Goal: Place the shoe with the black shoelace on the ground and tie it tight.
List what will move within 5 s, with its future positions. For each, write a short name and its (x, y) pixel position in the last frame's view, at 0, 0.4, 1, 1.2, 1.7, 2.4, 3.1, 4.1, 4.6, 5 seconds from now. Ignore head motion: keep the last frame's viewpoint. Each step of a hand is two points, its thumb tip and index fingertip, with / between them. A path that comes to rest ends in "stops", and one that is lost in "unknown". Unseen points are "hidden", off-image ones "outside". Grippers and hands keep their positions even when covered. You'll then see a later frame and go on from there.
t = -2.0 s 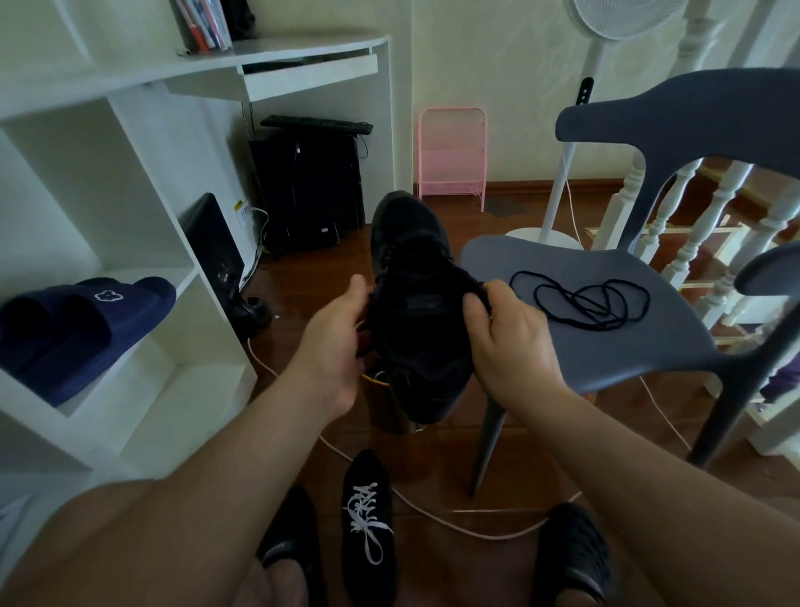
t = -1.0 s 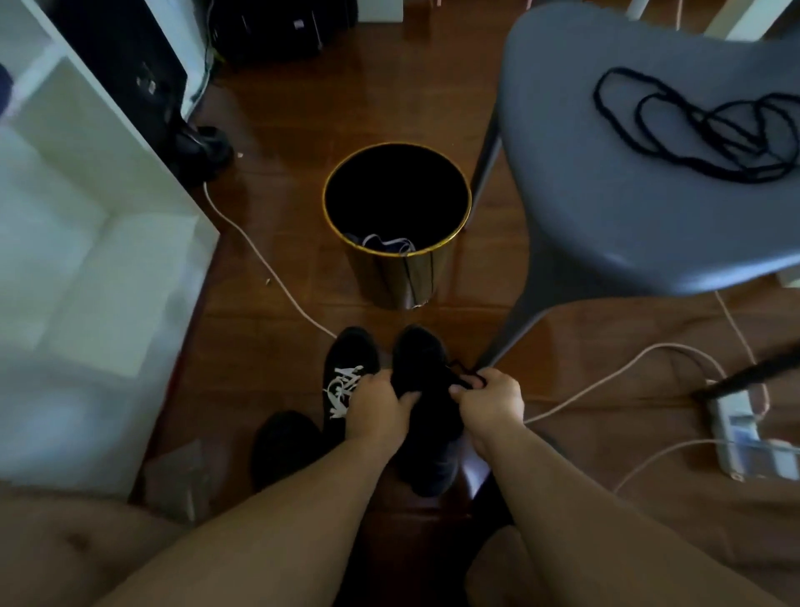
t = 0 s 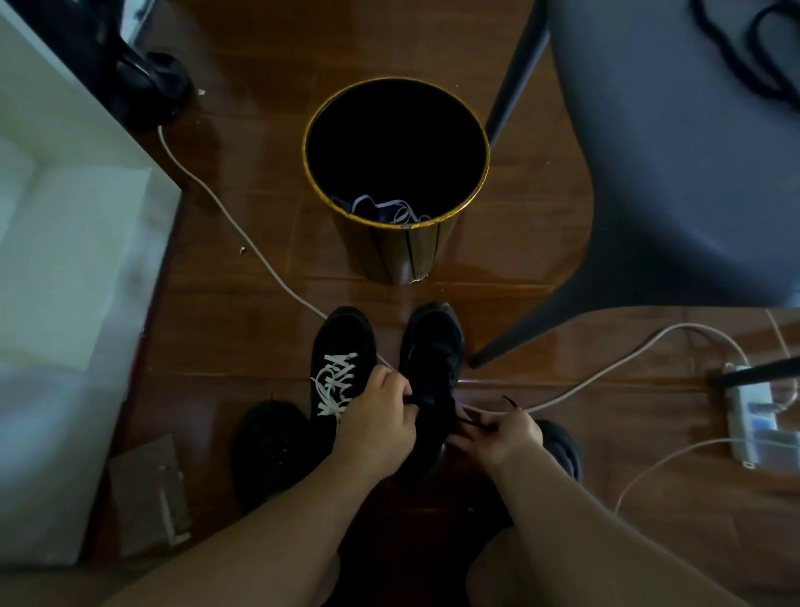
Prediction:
black sneaker with black lace: (429, 386) (426, 406) stops
black shoelace: (438, 398) (433, 404) (431, 381) (429, 376) (428, 380) (427, 392) (434, 391) (435, 390) (434, 396) (433, 405)
left hand: (415, 400)/(410, 394) (388, 385)/(396, 376) (410, 368)/(408, 367) (395, 364)/(395, 366) (384, 367)/(395, 369) (407, 389)/(416, 384) (412, 385)/(409, 384) (399, 378)/(392, 375) (405, 375)/(391, 385) (415, 403)/(416, 397)
right hand: (490, 421)/(480, 410) (509, 428)/(517, 412) (443, 385)/(450, 385) (457, 381)/(459, 385) (461, 388)/(465, 386) (445, 402)/(438, 397) (447, 397)/(449, 401) (472, 395)/(478, 398) (461, 403)/(456, 427) (448, 423)/(446, 413)

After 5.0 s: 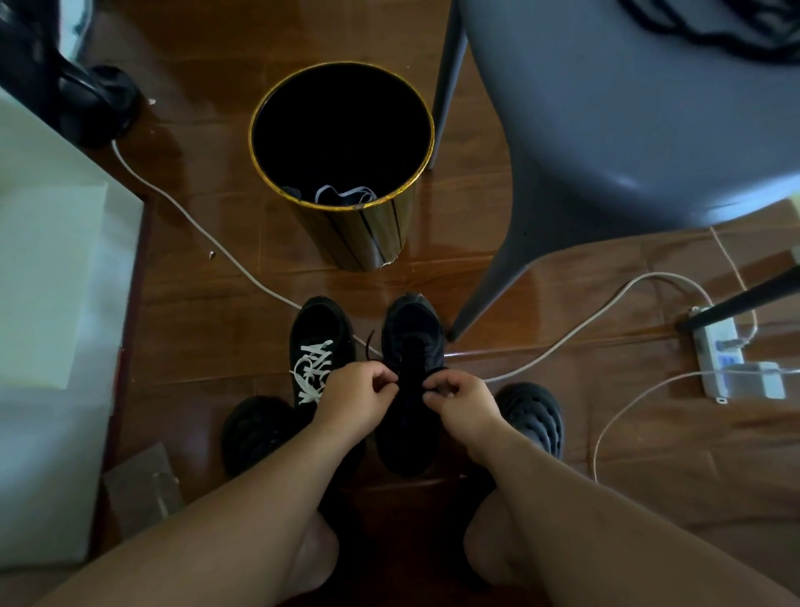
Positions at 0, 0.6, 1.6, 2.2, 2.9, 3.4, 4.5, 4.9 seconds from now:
black shoelace: (411, 379) (413, 374) (415, 380) (411, 376) (415, 373) (414, 386) (421, 322) (416, 322)
left hand: (393, 380)/(395, 374) (387, 371)/(380, 380) (370, 374)/(372, 379) (382, 364)/(381, 377) (376, 370)/(365, 383) (279, 342)/(274, 364) (413, 281)/(419, 273) (388, 277)/(402, 279)
right hand: (427, 395)/(424, 385) (437, 379)/(441, 382) (473, 382)/(470, 383) (426, 385)/(431, 394) (455, 382)/(462, 387) (526, 364)/(532, 367) (429, 318)/(424, 314) (411, 322)/(402, 328)

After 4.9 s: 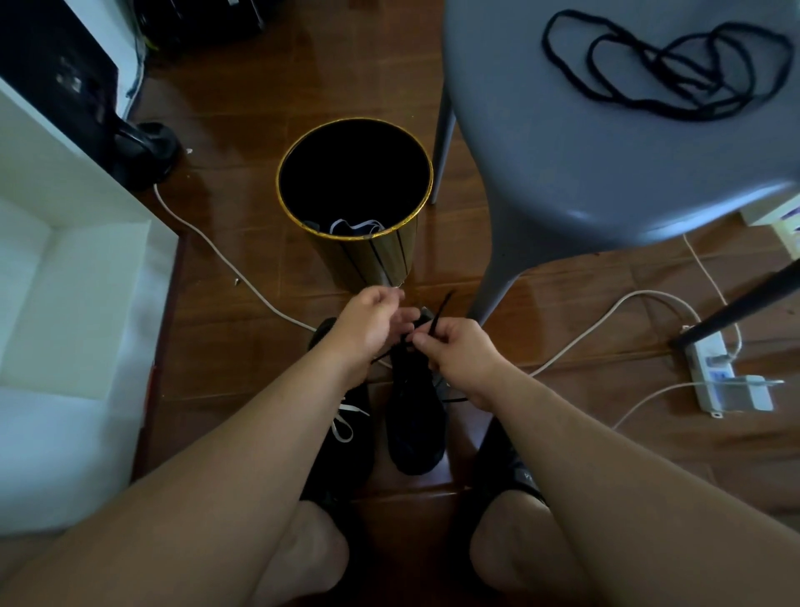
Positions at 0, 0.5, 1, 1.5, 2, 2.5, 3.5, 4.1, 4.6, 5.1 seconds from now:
black shoelace: (419, 335) (410, 357) (403, 352) (422, 392) (449, 388) (436, 379) (421, 372) (414, 374) (418, 378) (412, 383)
left hand: (394, 296)/(406, 298) (411, 353)/(432, 357) (380, 335)/(400, 346) (307, 350)/(318, 355) (449, 398)/(449, 394) (440, 374)/(438, 371) (429, 357)/(429, 351) (419, 388)/(422, 388) (414, 378)/(414, 374) (398, 385)/(399, 396)
right hand: (414, 336)/(406, 340) (418, 355)/(408, 355) (411, 336)/(400, 336) (508, 370)/(495, 388) (479, 352)/(496, 350) (433, 390)/(421, 392) (413, 382)/(414, 388) (421, 378)/(418, 373) (427, 382)/(419, 373) (420, 391)/(419, 390)

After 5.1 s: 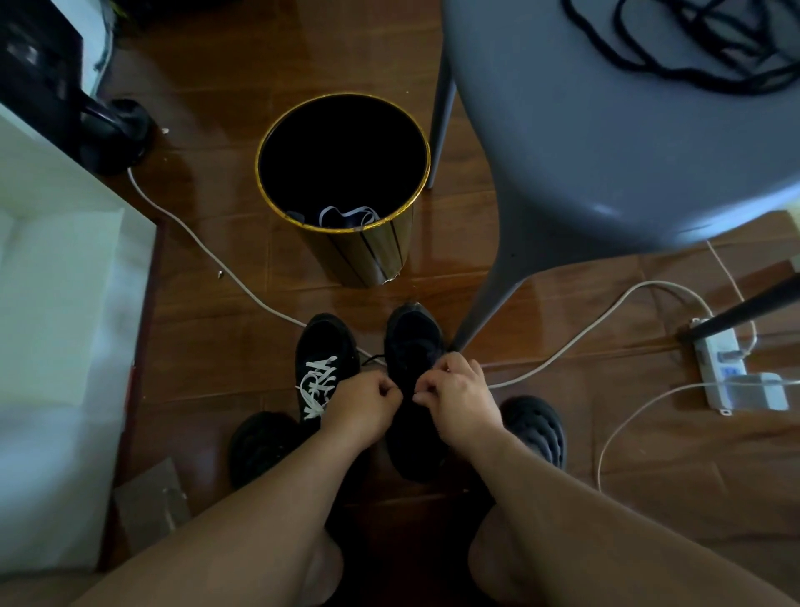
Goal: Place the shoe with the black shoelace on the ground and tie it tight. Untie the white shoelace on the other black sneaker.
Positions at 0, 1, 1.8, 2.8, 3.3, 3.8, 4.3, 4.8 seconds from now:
black shoelace: (409, 386) (410, 394) (401, 366) hidden hidden hidden hidden hidden
white shoelace: (318, 387) (318, 387) (314, 391) outside hidden hidden hidden hidden
left hand: (394, 387)/(394, 399) (367, 390)/(361, 410) (328, 427)/(298, 400) (115, 256)/(168, 223) outside unknown
right hand: (417, 394)/(416, 393) (450, 428)/(440, 416) (427, 396)/(423, 357) (395, 240)/(379, 298) unknown

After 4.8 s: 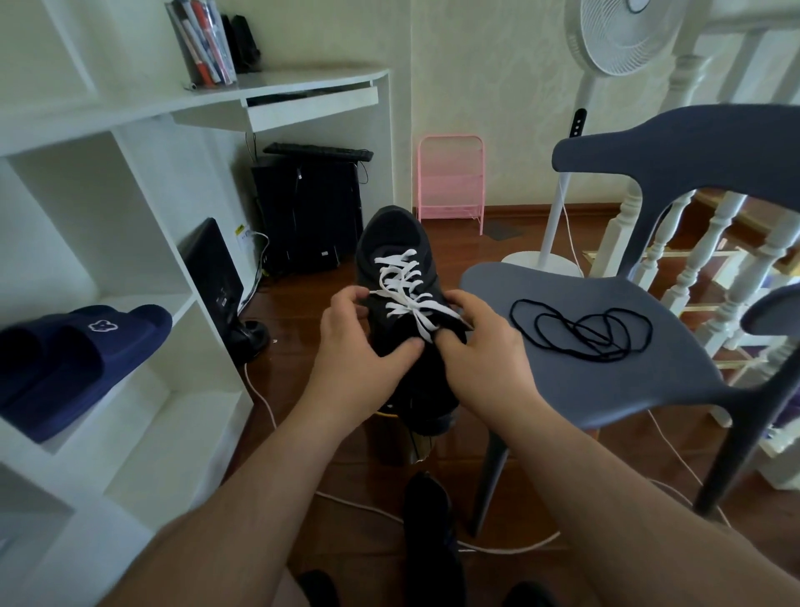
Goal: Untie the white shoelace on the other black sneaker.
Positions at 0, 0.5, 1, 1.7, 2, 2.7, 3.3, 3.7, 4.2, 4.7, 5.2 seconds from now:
black sneaker with white lace: (406, 319) (399, 314) (400, 311) (383, 307) (374, 301) (406, 325) (405, 315) (426, 294) (401, 327) (433, 319) (420, 338)
white shoelace: (406, 295) (393, 293) (395, 292) (371, 283) (361, 288) (400, 315) (410, 297) (418, 287) (395, 308) (406, 302) (407, 306)
left hand: (418, 336)/(369, 291) (382, 333)/(371, 315) (380, 334)/(373, 309) (359, 338)/(351, 312) (351, 333)/(336, 307) (382, 360)/(378, 326) (403, 334)/(388, 333) (267, 329)/(277, 317) (406, 324)/(405, 313) (299, 324)/(289, 305) (380, 317)/(381, 310)
right hand: (443, 327)/(439, 289) (429, 320)/(430, 290) (428, 314)/(428, 287) (526, 289)/(515, 296) (543, 296)/(532, 300) (434, 350)/(456, 332) (455, 328)/(460, 336) (476, 308)/(511, 251) (447, 328)/(455, 287) (481, 321)/(488, 277) (466, 332)/(460, 308)

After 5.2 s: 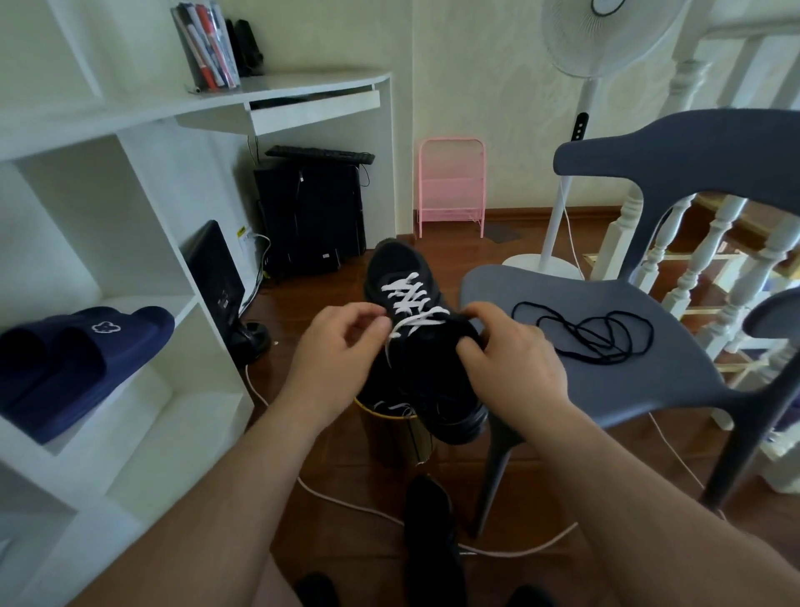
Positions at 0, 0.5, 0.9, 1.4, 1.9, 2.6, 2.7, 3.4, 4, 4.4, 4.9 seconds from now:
black sneaker with white lace: (422, 340) (421, 409) (420, 412) (410, 383) (425, 384) (421, 378) (416, 376) (414, 369) (418, 367) (437, 355) (422, 355)
white shoelace: (410, 308) (381, 365) (383, 354) (402, 347) (417, 343) (408, 326) (400, 320) (396, 314) (403, 314) (415, 314) (414, 304)
left hand: (383, 319)/(384, 312) (370, 292)/(394, 329) (417, 344)/(401, 351) (416, 353)/(415, 355) (412, 350)/(412, 359) (419, 334)/(425, 346) (426, 336)/(429, 341) (421, 337)/(423, 346) (418, 343)/(418, 361) (334, 325)/(332, 350) (410, 342)/(390, 339)
right hand: (469, 335)/(462, 311) (439, 375)/(429, 360) (437, 376)/(427, 359) (434, 363)/(441, 357) (450, 339)/(464, 354) (442, 339)/(455, 353) (434, 342)/(449, 354) (434, 340)/(445, 346) (444, 333)/(457, 346) (478, 319)/(489, 338) (452, 328)/(465, 342)

